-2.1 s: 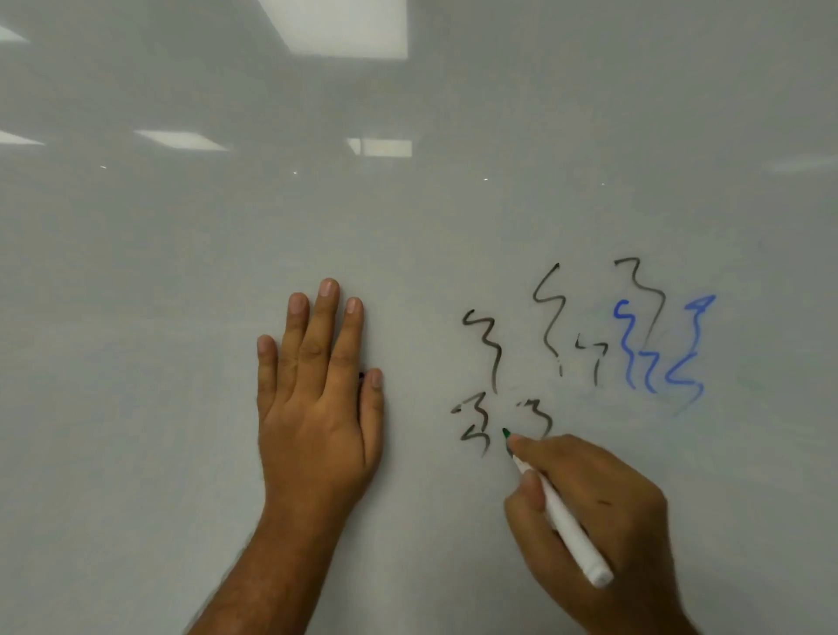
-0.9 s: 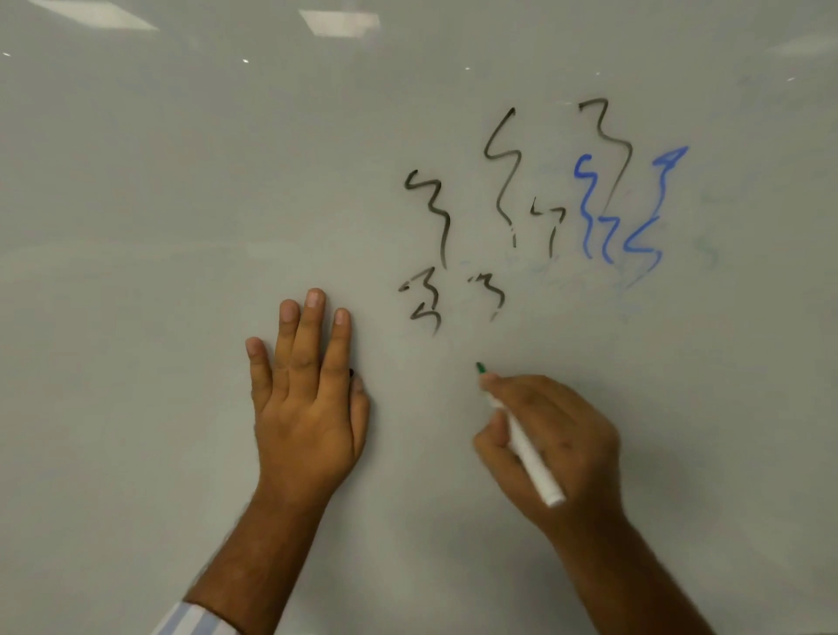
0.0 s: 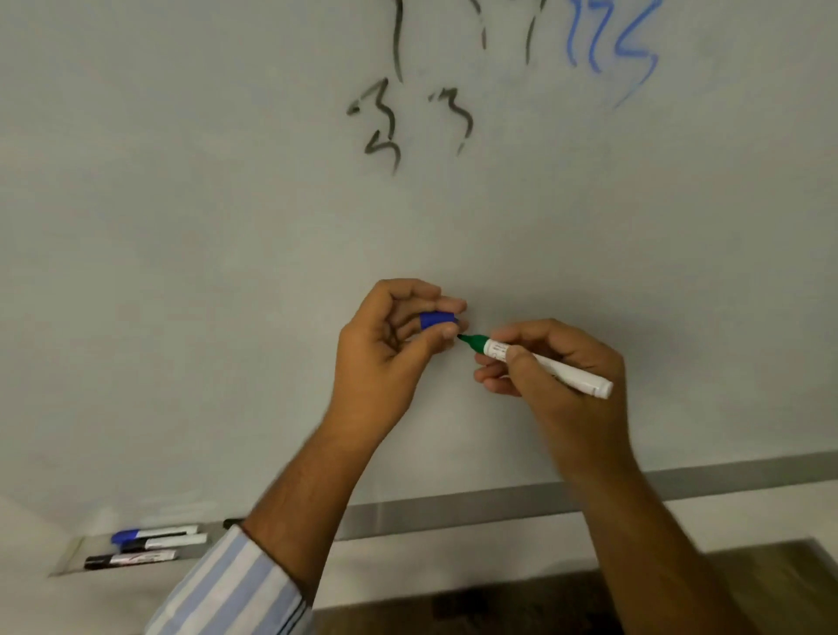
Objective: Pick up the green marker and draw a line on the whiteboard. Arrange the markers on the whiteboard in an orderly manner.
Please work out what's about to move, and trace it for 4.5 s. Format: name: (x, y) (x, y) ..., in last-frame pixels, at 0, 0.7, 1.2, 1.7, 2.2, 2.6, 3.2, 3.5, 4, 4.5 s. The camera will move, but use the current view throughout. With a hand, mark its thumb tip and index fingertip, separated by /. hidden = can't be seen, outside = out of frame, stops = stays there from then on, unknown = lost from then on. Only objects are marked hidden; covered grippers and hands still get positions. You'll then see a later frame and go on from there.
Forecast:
green marker with white barrel: (541, 367) (642, 450) (735, 505) outside outside outside hidden hidden hidden hidden
blue marker cap: (437, 319) (586, 413) (680, 477) outside outside hidden hidden hidden hidden hidden
left hand: (448, 327)/(439, 302) (581, 389)/(598, 411) (689, 471)/(703, 489) (719, 631)/(715, 628) outside outside (617, 595)/(617, 598) (543, 556)/(546, 553) (395, 542)/(401, 536) (268, 542)/(270, 532)
right hand: (514, 351)/(501, 346) (612, 428)/(618, 422) (713, 490)/(715, 491) outside outside outside (660, 598)/(659, 603) (566, 545)/(564, 543) (428, 524)/(425, 519) (338, 529)/(336, 525)

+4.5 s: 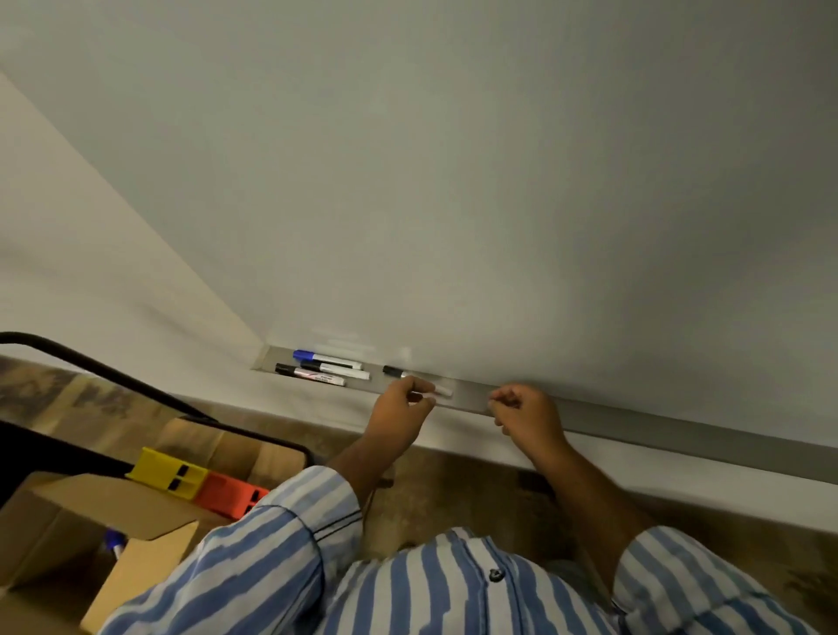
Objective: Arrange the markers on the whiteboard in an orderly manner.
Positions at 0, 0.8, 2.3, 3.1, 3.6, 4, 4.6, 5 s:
bunch of three markers, one blue and two black: (326, 369) (326, 369) (332, 371) (365, 377) (375, 379) stops
white marker with black cap: (418, 381) (426, 385) (455, 386) stops
left hand: (430, 399)/(431, 390) (401, 387)/(393, 367) (291, 357)/(287, 355) (326, 366)/(328, 360) (339, 367)/(336, 358) (350, 383)/(345, 370) (297, 464)/(289, 452) (201, 533)/(187, 520)
right hand: (493, 406)/(490, 402) (455, 396)/(456, 395) (359, 380)/(358, 375) (382, 390)/(395, 368) (393, 390)/(408, 368) (394, 392)/(392, 375) (329, 443)/(319, 424) (254, 503)/(244, 482)

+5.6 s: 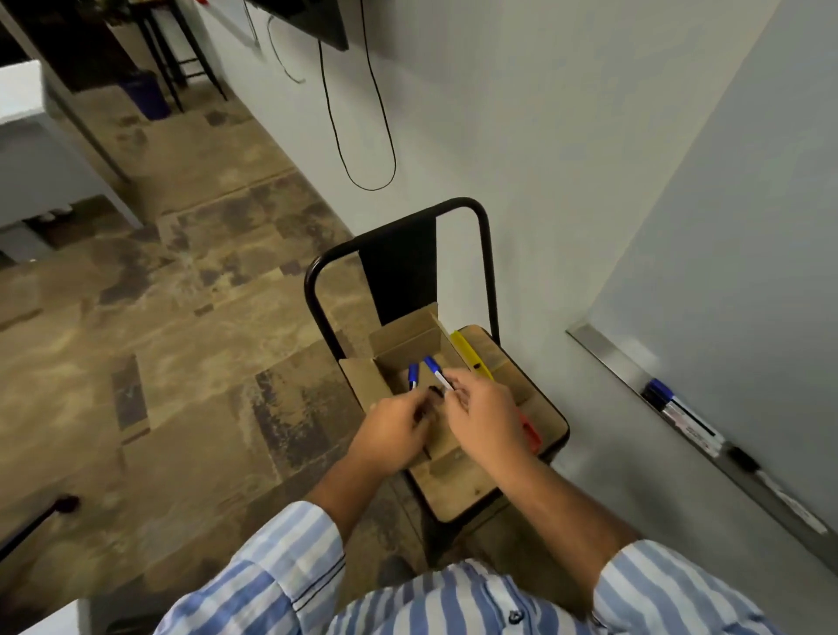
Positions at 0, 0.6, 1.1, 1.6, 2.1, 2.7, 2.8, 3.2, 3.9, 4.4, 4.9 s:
white marker with blue cap: (414, 385) (414, 385) (414, 385) (420, 401) (423, 376) (484, 409) (495, 407) (563, 398) (771, 515) (767, 509) (767, 497)
white marker with blue cap: (441, 376) (441, 376) (441, 376) (434, 379) (441, 382) (495, 422) (508, 427) (585, 417) outside (818, 518) outside
white marker with black cap: (436, 397) (436, 397) (428, 393) hidden hidden hidden hidden hidden hidden outside (837, 518)
left hand: (428, 417)/(437, 405) (455, 457)/(467, 455) (395, 410)/(407, 407) (388, 407)/(394, 399) (409, 352)/(399, 342) (499, 393)/(505, 373) (511, 396)/(518, 375) (577, 401)/(582, 374) (792, 507)/(797, 501) (791, 506)/(792, 522) (775, 497)/(753, 463)
right hand: (450, 388)/(444, 364) (449, 389)/(454, 378) (419, 419)/(450, 386) (444, 406)/(450, 380) (422, 395)/(415, 397) (476, 452)/(469, 420) (492, 452)/(492, 402) (571, 436)/(570, 426) outside (831, 531)/(819, 515) outside

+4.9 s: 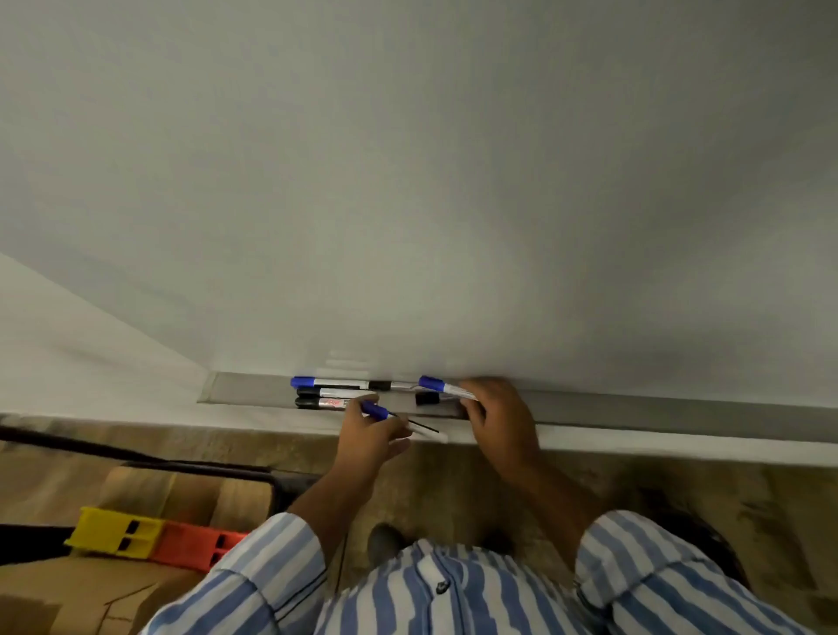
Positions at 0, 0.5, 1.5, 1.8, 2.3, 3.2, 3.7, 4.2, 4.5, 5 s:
bunch of three markers, one blue and two black: (331, 393) (331, 393) (331, 393) (338, 392) (356, 393) (373, 394) stops
white marker with black cap: (403, 386) (403, 386) (403, 386) (403, 386) (433, 387) (448, 388) stops
white marker with blue cap: (403, 423) (412, 406) (438, 410) (433, 410) (435, 410) (449, 409) stops
white marker with blue cap: (453, 390) (494, 403) (539, 411) (543, 402) stops
left hand: (404, 422)/(383, 401) (394, 404)/(396, 397) (426, 422)/(440, 394) (352, 392)/(345, 373) (318, 391)/(320, 387) (326, 397)/(324, 381) (291, 453)/(280, 433) (235, 542)/(222, 540) (221, 563)/(208, 568) (234, 557)/(233, 556)
right hand: (470, 400)/(465, 384) (511, 410)/(503, 397) (549, 424)/(539, 398) (490, 412)/(485, 390) (463, 406)/(463, 407) (457, 402)/(456, 391) (326, 431)/(320, 423) (257, 496)/(248, 491) (232, 540)/(223, 513) (230, 546)/(230, 537)

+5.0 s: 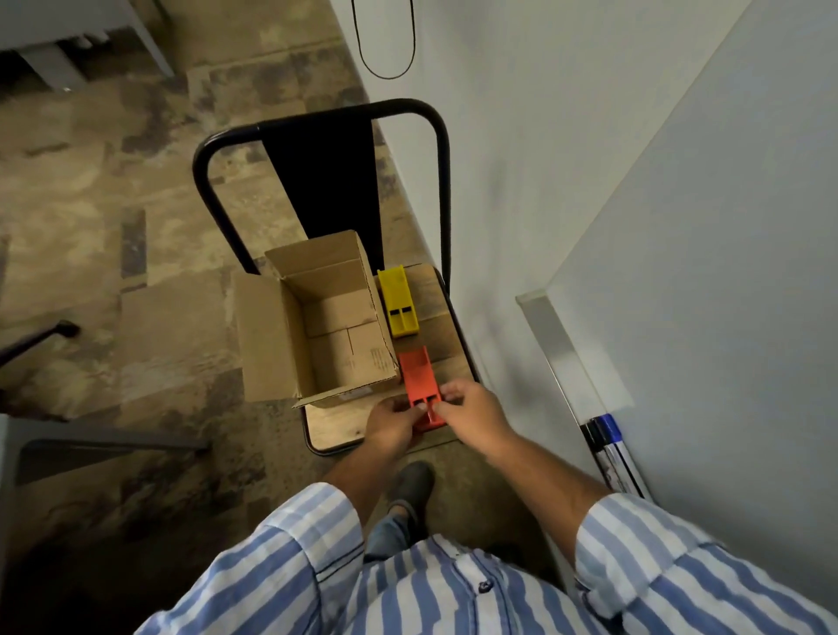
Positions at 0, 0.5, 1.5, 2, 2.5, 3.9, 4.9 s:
red whiteboard eraser: (422, 388) (424, 411) (465, 413) (548, 388) (560, 348) (578, 378) (584, 380)
yellow whiteboard eraser: (398, 301) (398, 301) (535, 390) (674, 567) outside outside outside
left hand: (425, 407)/(421, 402) (415, 434)/(412, 417) (443, 411)/(451, 396) (527, 366)/(533, 351) (557, 313)/(562, 310) (589, 388)/(579, 355) (592, 420)/(590, 372)
right hand: (435, 403)/(438, 395) (424, 321)/(427, 318) (562, 418)/(565, 415) (697, 633)/(705, 621) outside outside outside

